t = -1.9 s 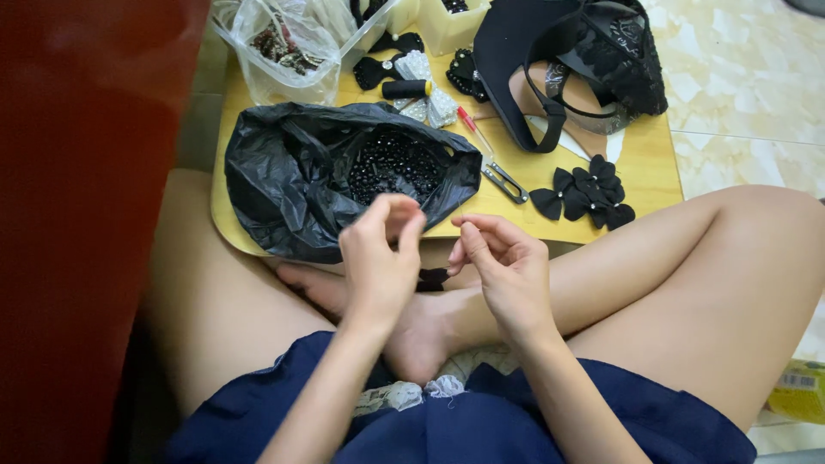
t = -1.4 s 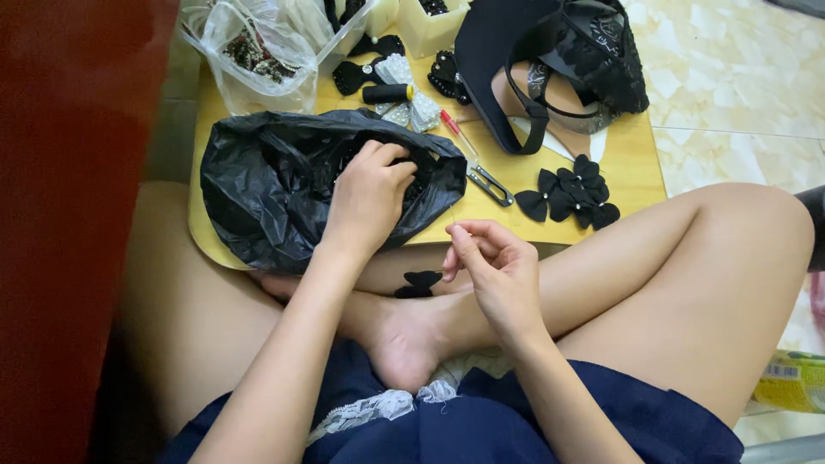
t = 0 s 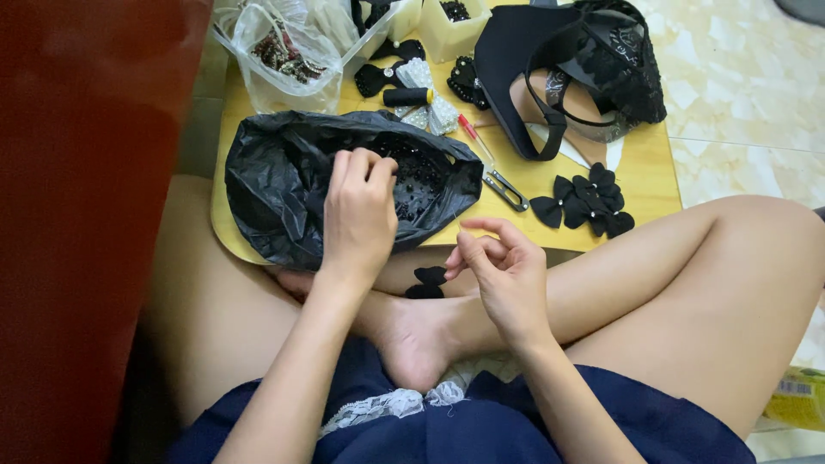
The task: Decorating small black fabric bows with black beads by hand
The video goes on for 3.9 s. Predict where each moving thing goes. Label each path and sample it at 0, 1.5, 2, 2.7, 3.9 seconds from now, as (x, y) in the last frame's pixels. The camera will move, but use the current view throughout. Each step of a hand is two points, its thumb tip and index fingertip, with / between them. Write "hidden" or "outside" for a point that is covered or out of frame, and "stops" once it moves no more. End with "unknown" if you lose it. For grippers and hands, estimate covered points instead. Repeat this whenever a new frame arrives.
threaded sewing needle: hidden (440, 217) (429, 199) stops
left hand: (389, 178)/(391, 174) (397, 219)/(393, 213) (403, 228)/(396, 233) stops
right hand: (460, 235)/(460, 220) (443, 224)/(446, 212) (436, 215)/(434, 204) stops

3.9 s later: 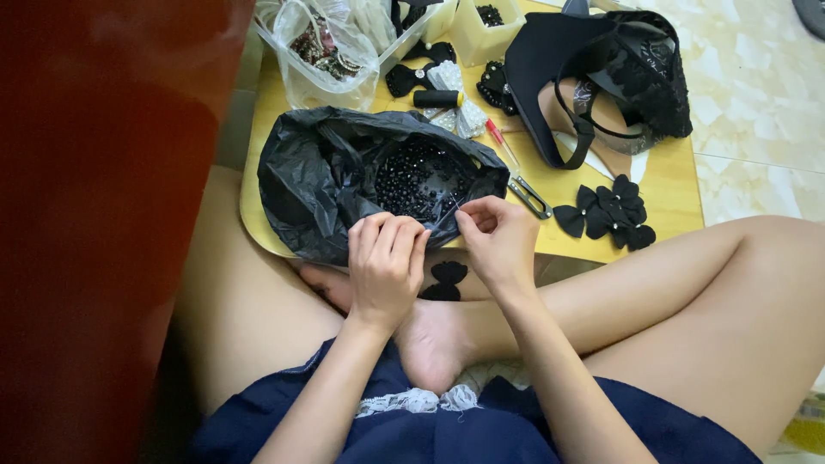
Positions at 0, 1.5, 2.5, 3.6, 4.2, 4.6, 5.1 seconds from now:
threaded sewing needle: (456, 206) (460, 213) (461, 206) (462, 202) (434, 208) stops
right hand: (459, 217)/(459, 209) (464, 225)/(462, 216) (468, 221)/(466, 210) (467, 215)/(459, 199) (442, 219)/(438, 212) (439, 219)/(435, 211) (440, 218)/(428, 203)

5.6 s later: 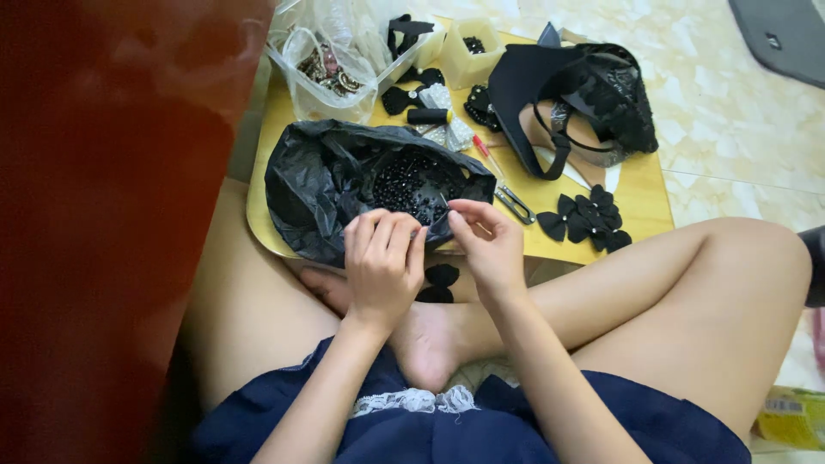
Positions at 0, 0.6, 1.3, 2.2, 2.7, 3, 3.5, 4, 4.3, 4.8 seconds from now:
small black fabric bow with beaded edge: (438, 286) (438, 286) (495, 293) (522, 294) (476, 268) (481, 265) (454, 252) (483, 256) (496, 259) (486, 251)
threaded sewing needle: (445, 202) (517, 206) (574, 213) (643, 228) hidden hidden hidden (537, 263) (550, 261) (535, 270)
left hand: (425, 224)/(418, 232) (524, 216)/(535, 219) (594, 225)/(612, 214) (577, 282)/(577, 309) (545, 288)/(540, 312) (544, 278)/(525, 300) (501, 278)/(488, 297) (521, 284)/(519, 240) (524, 294)/(517, 247) (507, 258)/(509, 254)
right hand: (451, 216)/(453, 201) (534, 226)/(517, 220) (615, 215)/(592, 223) (675, 228)/(653, 224) (614, 245)/(631, 228) (529, 253)/(505, 252) (507, 275)/(496, 284) (556, 262)/(545, 256) (563, 261)/(550, 258) (550, 269)/(545, 263)

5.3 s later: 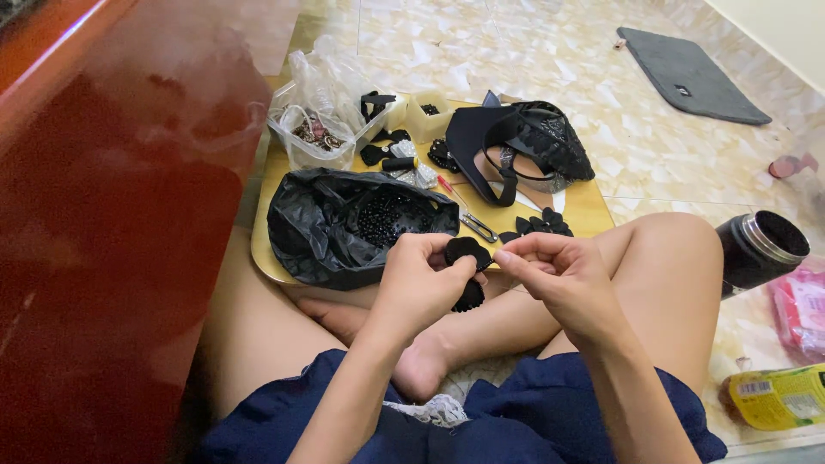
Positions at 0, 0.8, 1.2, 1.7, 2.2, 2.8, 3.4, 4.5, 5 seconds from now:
left hand: (468, 264)/(474, 268) (488, 259)/(481, 271) (478, 251)/(474, 265) (483, 257)/(476, 267) (478, 255)/(470, 270) (485, 259)/(473, 273) stops
right hand: (499, 258)/(497, 253) (502, 260)/(501, 255) (497, 259)/(495, 254) (491, 254)/(488, 246) (489, 251)/(486, 246) (487, 250)/(485, 245) (487, 250)/(485, 246) (483, 262)/(482, 255) (483, 256)/(482, 250)

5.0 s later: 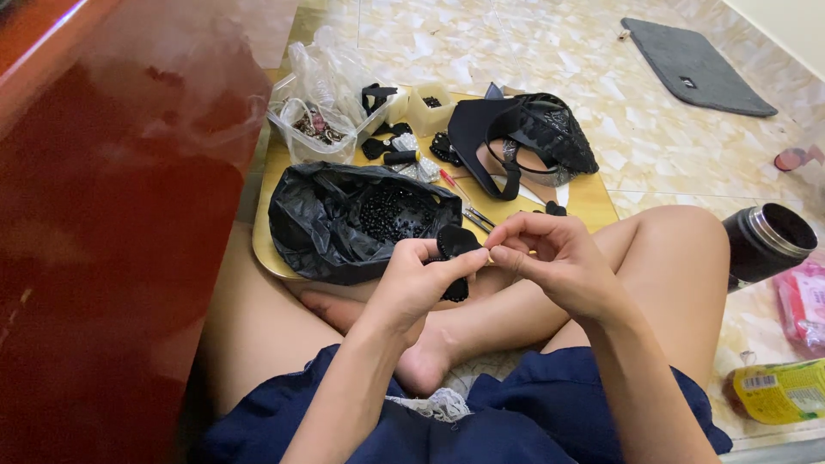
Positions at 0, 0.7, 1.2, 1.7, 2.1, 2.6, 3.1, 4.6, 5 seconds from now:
small black fabric bow with beaded edge: (455, 260) (349, 222) (343, 225) (395, 236) (394, 244) (400, 248) (415, 252) stops
threaded sewing needle: (489, 255) hidden hidden hidden hidden (431, 254) (442, 245) (448, 239) (449, 238)
left hand: (490, 254)/(475, 266) (362, 183)/(365, 193) (364, 199)/(365, 209) (413, 244)/(403, 255) (418, 250)/(409, 264) (425, 255)/(414, 264) (441, 248)/(430, 263) (446, 244)/(436, 256) (448, 240)/(438, 256)
right hand: (485, 250)/(484, 244) (411, 212)/(412, 210) (421, 209)/(422, 193) (431, 210)/(391, 242) (460, 221)/(447, 221) (434, 253)/(429, 246) (441, 246)/(442, 245) (448, 243)/(448, 238) (449, 245)/(451, 239)

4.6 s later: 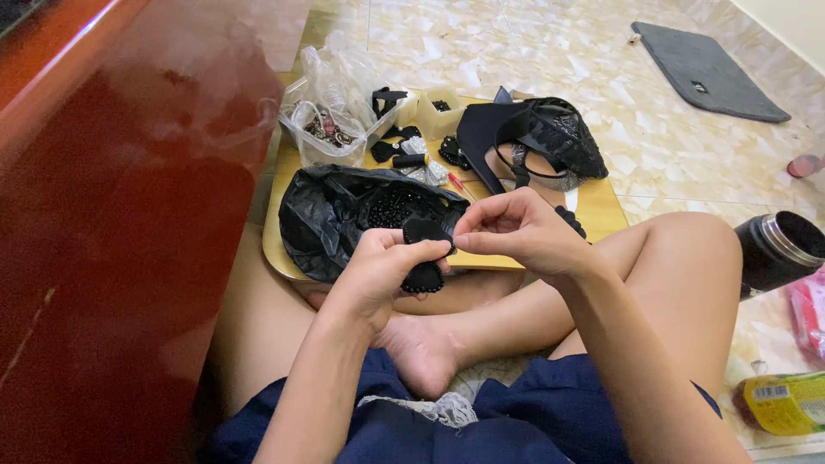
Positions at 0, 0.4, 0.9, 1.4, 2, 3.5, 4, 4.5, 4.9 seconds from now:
small black fabric bow with beaded edge: (424, 253) (424, 254) (427, 254) (426, 253) (406, 255) (410, 242) stops
threaded sewing needle: (452, 244) (454, 243) (456, 240) (458, 238) (494, 244) (446, 233) stops
left hand: (451, 248)/(440, 260) (453, 245)/(443, 260) (457, 252)/(445, 264) (456, 252)/(444, 259) (421, 262)/(410, 262) (440, 230)/(441, 232) stops
right hand: (453, 248)/(453, 242) (454, 250)/(456, 243) (458, 247)/(456, 240) (462, 239)/(460, 232) (493, 249)/(493, 252) (454, 245)/(461, 273) (455, 249)/(461, 274) (450, 251)/(457, 275) (450, 248)/(454, 277)

